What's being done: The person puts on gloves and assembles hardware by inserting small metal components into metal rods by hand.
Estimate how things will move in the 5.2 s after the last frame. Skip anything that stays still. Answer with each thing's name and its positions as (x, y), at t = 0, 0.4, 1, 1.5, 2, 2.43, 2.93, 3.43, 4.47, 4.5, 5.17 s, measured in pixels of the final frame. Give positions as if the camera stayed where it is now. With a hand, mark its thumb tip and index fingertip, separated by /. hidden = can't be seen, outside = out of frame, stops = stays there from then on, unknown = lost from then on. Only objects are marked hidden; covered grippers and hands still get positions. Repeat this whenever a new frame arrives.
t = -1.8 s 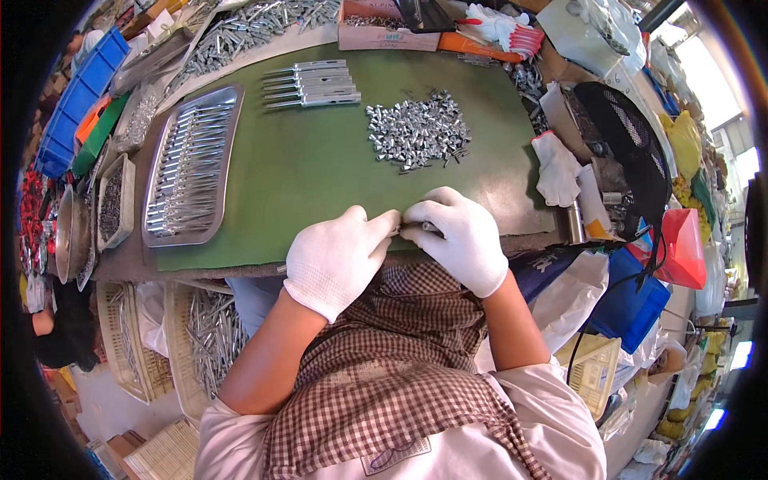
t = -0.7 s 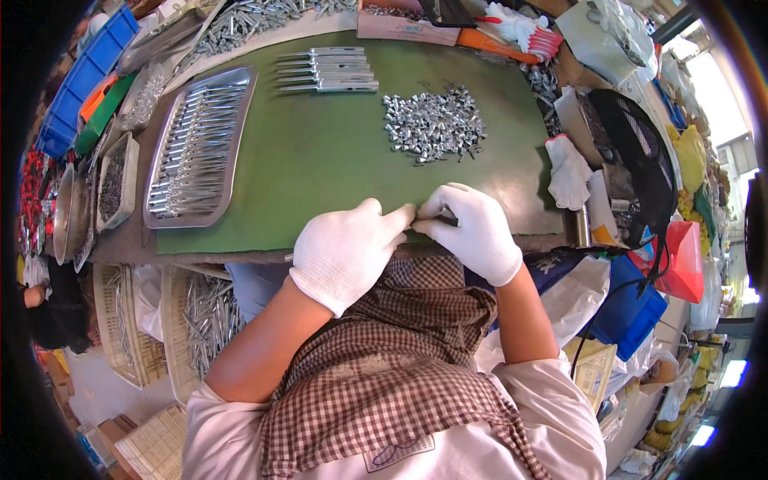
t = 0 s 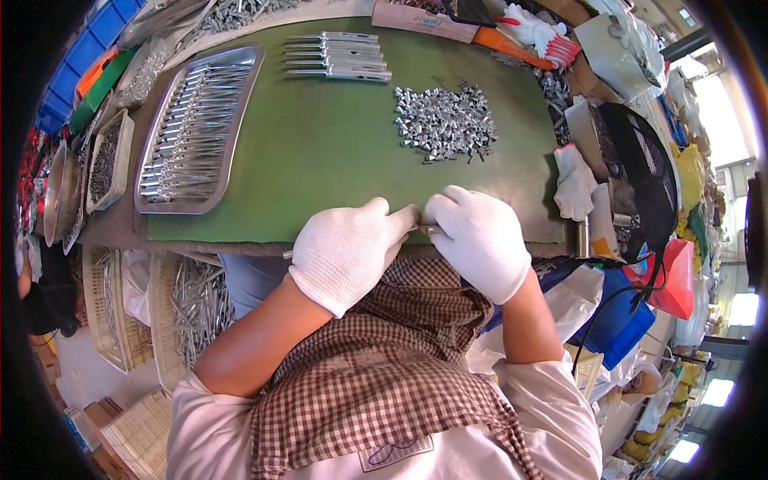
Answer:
silver metal rod: (366, 238) (363, 233) (365, 238) (174, 265) hidden hidden hidden hidden hidden hidden hidden
silver metal rod: (348, 74) (348, 74) (348, 74) (348, 74) (348, 74) (345, 77) (335, 122) (341, 156) (374, 227) stops
small metal hand tool: (432, 228) (445, 223) (469, 213) (494, 193) (477, 174) (473, 197) (465, 199) (457, 204) (479, 171) (476, 165) (488, 134)
left hand: (398, 238)/(406, 220) (399, 232)/(407, 212) (398, 232)/(394, 215) (188, 273)/(177, 259) (157, 325)/(152, 317) (349, 97)/(349, 82) (335, 121)/(340, 109) (351, 163)/(351, 143) (386, 230)/(398, 216) stops
right hand: (430, 224)/(436, 216) (469, 186)/(460, 179) (484, 170)/(454, 221) (525, 156)/(499, 192) (484, 155)/(465, 156) (479, 184)/(463, 169) (458, 196)/(445, 187) (449, 201)/(434, 192) (464, 166)/(464, 158) (464, 159)/(463, 152) (481, 132)/(483, 125)

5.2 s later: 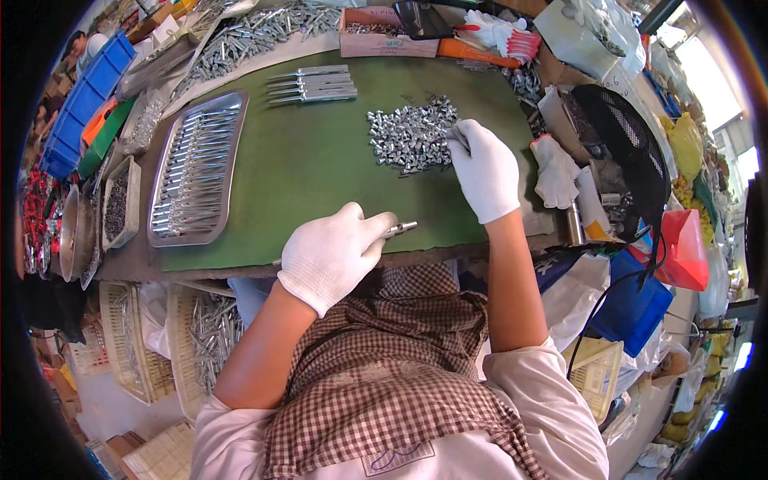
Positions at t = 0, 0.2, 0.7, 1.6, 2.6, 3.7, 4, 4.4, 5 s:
silver metal rod: (360, 241) (359, 241) (359, 243) (358, 248) (355, 249) (201, 291) hidden hidden hidden
small metal hand tool: (461, 140) (459, 144) (422, 215) (430, 229) (457, 193) (471, 184) (466, 173) (474, 163) (451, 188)
left hand: (377, 240)/(384, 229) (378, 240)/(383, 229) (380, 241)/(384, 229) (383, 245)/(389, 229) (387, 245)/(395, 225) (214, 292)/(215, 291) (239, 391)/(242, 396) (170, 373)/(167, 367) (330, 103)/(330, 92)
right hand: (454, 140)/(455, 132) (455, 145)/(456, 138) (409, 220)/(411, 208) (417, 231)/(418, 221) (476, 163)/(438, 197) (495, 144)/(477, 178) (474, 136)/(454, 168) (472, 152)/(456, 141) (440, 183)/(427, 182)

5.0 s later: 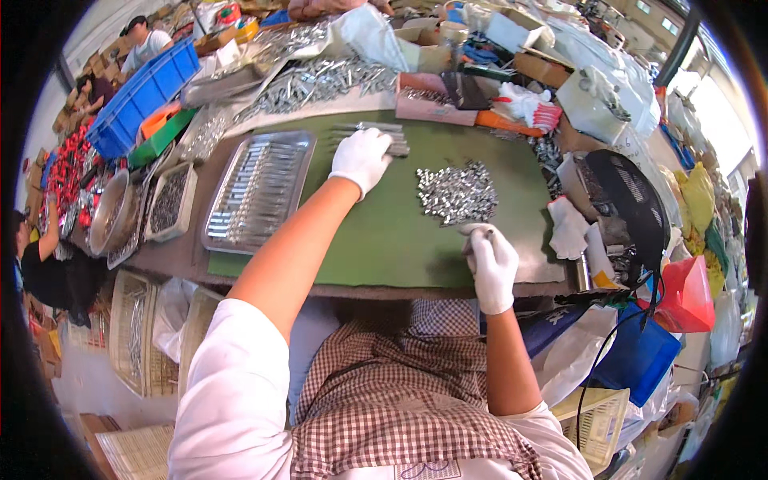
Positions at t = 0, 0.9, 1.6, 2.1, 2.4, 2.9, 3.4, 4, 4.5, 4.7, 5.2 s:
silver metal rod: (374, 150) (392, 235) (398, 264) (405, 264) (404, 267) (405, 282) stops
small metal hand tool: (482, 238) (459, 241) (455, 260) (474, 259) (474, 258) (468, 178) (458, 274) (458, 271) (445, 225) (479, 222) (461, 235)
left hand: (386, 156)/(386, 146) (409, 243)/(413, 223) (412, 280)/(414, 254) (409, 273)/(426, 253) (411, 275)/(424, 260) (426, 284)/(430, 273) stops
right hand: (474, 233)/(463, 232) (455, 243)/(443, 237) (442, 258)/(434, 269) (450, 265)/(452, 257) (454, 262)/(458, 254) (472, 188)/(472, 179) (451, 275)/(450, 265) (455, 270)/(454, 258) (450, 231)/(454, 227) (477, 228)/(478, 223) (456, 239)/(462, 234)

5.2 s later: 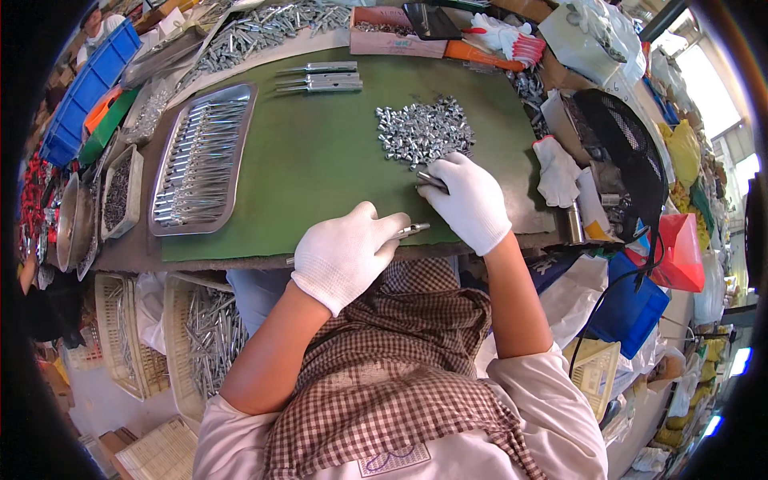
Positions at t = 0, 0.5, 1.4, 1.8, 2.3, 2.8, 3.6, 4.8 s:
silver metal rod: (367, 242) (368, 243) (365, 244) (360, 243) (363, 236) (368, 231) (267, 261) hidden
small metal hand tool: (432, 181) (441, 222) (470, 194) (463, 198) (471, 213) (466, 194) (474, 187) (458, 202)
left hand: (393, 241)/(397, 228) (392, 242)/(398, 225) (396, 241)/(404, 224) (393, 243)/(402, 223) (392, 237)/(387, 227) (405, 229)/(392, 220) (286, 260)/(277, 244) (344, 91)/(339, 83)
right hand: (426, 186)/(433, 180) (427, 226)/(430, 217) (485, 168)/(450, 201) (491, 175)/(453, 214) (495, 184)/(461, 226) (489, 165)/(464, 206) (499, 157)/(477, 178) (462, 186)/(441, 175)

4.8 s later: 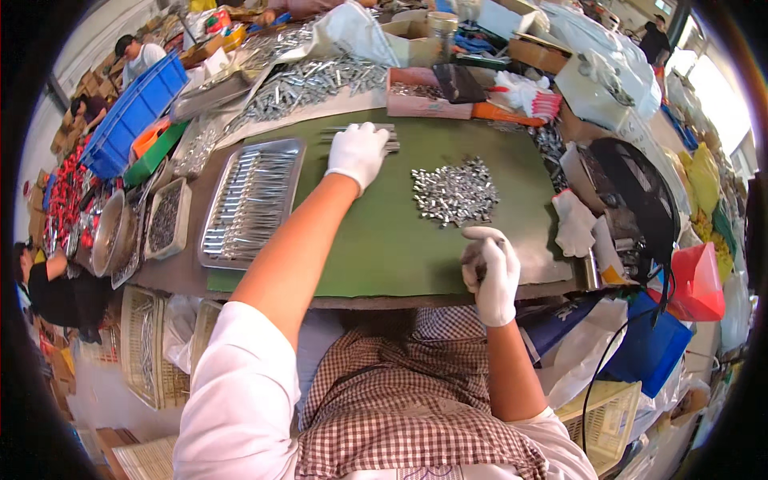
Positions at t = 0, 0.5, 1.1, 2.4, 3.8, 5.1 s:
silver metal rod: (366, 145) (400, 263) (403, 281) (399, 288) (394, 289) (193, 328)
small metal hand tool: (482, 254) (462, 253) (485, 240) (476, 224) (475, 251) (491, 238)
left hand: (382, 149)/(377, 141) (415, 276)/(420, 252) (410, 285)/(419, 271) (423, 287)/(429, 277) (422, 289)/(432, 273) (211, 330)/(203, 323)
right hand: (487, 240)/(468, 231) (452, 255)/(438, 252) (469, 239)/(470, 234) (465, 229)/(473, 221) (457, 260)/(456, 253) (505, 210)/(487, 231)

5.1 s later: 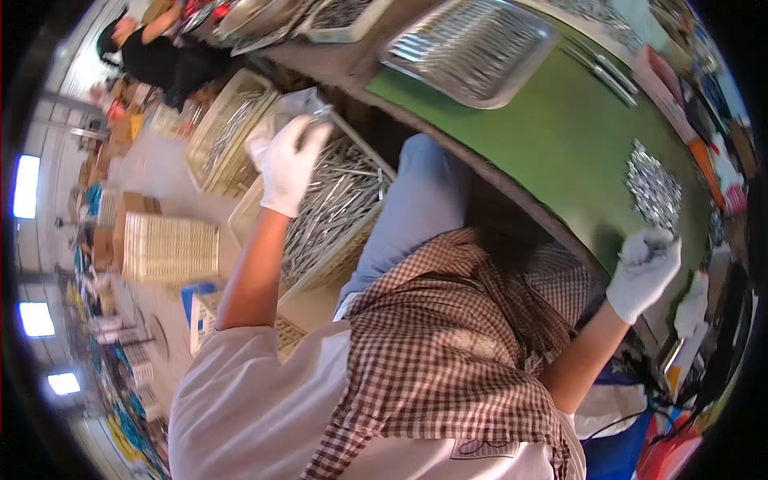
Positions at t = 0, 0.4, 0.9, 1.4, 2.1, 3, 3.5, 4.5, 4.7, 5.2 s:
silver metal rod: (605, 78) (605, 78) (605, 78) (584, 81) (570, 119) (574, 210) (570, 214) (551, 222) stops
silver metal rod: (611, 68) (611, 68) (611, 68) (592, 69) (585, 110) (591, 107) stops
small metal hand tool: (650, 250) (644, 236) (629, 245) (626, 226) (617, 216) (628, 244) (622, 250) (606, 248) (613, 250) (624, 220)
left hand: (328, 139)/(321, 129) (320, 239)/(319, 239) (307, 64)/(305, 45) (613, 79)/(601, 68) (581, 130)/(581, 121) (580, 230)/(603, 216) (582, 230)/(606, 224) (575, 235)/(586, 229) stops
right hand: (673, 238)/(653, 241) (657, 220)/(642, 230) (652, 225)/(637, 212) (622, 220)/(612, 212) (610, 211)/(604, 208) (622, 241)/(610, 228) (605, 247)/(616, 238) (600, 244)/(608, 236) (607, 237)/(614, 234) (615, 220)/(624, 219)

